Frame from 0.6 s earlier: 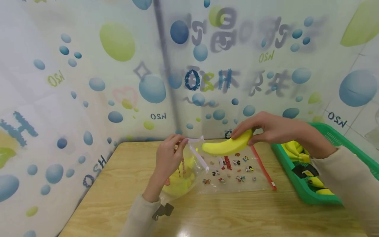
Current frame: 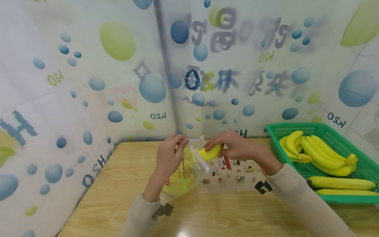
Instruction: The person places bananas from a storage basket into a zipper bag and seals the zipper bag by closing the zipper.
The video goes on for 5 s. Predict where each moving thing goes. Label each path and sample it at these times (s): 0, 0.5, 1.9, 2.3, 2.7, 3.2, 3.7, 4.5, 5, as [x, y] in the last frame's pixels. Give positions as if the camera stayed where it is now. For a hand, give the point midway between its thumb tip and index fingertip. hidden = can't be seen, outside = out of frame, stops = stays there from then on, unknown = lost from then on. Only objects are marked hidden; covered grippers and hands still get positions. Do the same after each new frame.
single yellow banana: [206, 154] [199, 156] [187, 162] [188, 161] [188, 162] [187, 162] hidden hidden hidden
right hand: [209, 153] [198, 156] [189, 154] [188, 156] [188, 162] [189, 159] [204, 151] [266, 149] [299, 171]

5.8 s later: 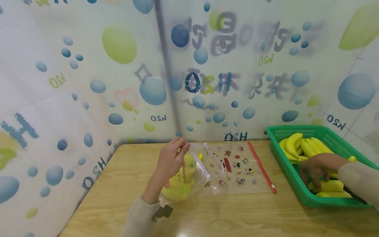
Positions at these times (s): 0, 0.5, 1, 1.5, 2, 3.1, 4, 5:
single yellow banana: [332, 186] [340, 179] [349, 170] [312, 145] [253, 148] [222, 160] [206, 166] [193, 171]
right hand: [310, 186] [310, 177] [310, 153] [300, 124] [261, 124] [237, 146] [214, 157] [196, 162]

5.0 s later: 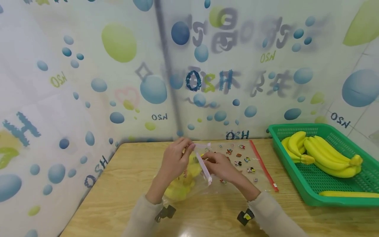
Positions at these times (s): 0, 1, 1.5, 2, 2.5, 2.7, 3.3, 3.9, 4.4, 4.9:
clear bag with pink zipper: [185, 173] [183, 173] [180, 173] [182, 168] [201, 167] [206, 169] [219, 176] [223, 173] [222, 169] [225, 173]
left hand: [191, 147] [189, 146] [181, 140] [164, 134] [186, 146] [196, 150] [231, 137] [234, 133] [222, 136] [225, 142]
right hand: [197, 160] [207, 160] [193, 178] [197, 150] [215, 131] [223, 133] [235, 133] [236, 131] [245, 131] [230, 140]

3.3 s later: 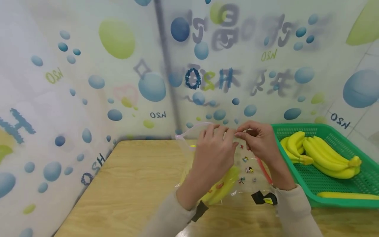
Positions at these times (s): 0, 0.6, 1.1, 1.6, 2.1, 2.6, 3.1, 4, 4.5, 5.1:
clear bag with pink zipper: [218, 176] [221, 173] [220, 169] [224, 173] [220, 171] [219, 171] [221, 172] [223, 173] [227, 172] [227, 173]
left hand: [231, 137] [234, 133] [222, 136] [225, 142] [216, 141] [215, 142] [218, 142] [215, 142] [202, 140] [206, 140]
right hand: [234, 134] [236, 131] [245, 131] [229, 140] [229, 139] [233, 142] [222, 143] [218, 144] [225, 141] [218, 144]

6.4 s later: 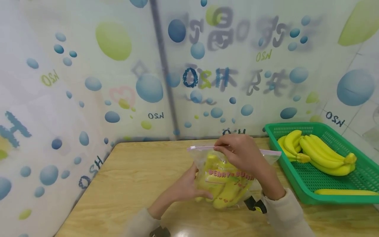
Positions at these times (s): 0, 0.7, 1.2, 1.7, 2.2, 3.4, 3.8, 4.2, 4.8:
clear bag with pink zipper: [227, 176] [221, 177] [190, 160] [161, 154] [154, 156] stops
left hand: [206, 176] [204, 173] [175, 161] [148, 153] [140, 156] [132, 155] [132, 154] [132, 154] [131, 152]
right hand: [211, 150] [222, 144] [224, 150] [176, 155] [166, 163] [163, 168] [164, 168] [164, 168] [167, 165]

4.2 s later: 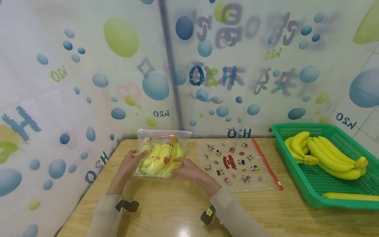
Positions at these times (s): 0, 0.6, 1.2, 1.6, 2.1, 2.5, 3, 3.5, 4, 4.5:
cartoon-print bag with red zipper: [236, 165] [236, 165] [236, 165] [236, 165] [236, 165] [236, 165] [226, 165] [221, 163] stops
left hand: [137, 151] [136, 149] [146, 138] [194, 144] [261, 164] [268, 168] [253, 165] [246, 160] [243, 159] [238, 155]
right hand: [169, 166] [171, 163] [187, 144] [233, 131] [268, 129] [268, 131] [267, 131] [257, 138] [240, 154] [237, 159]

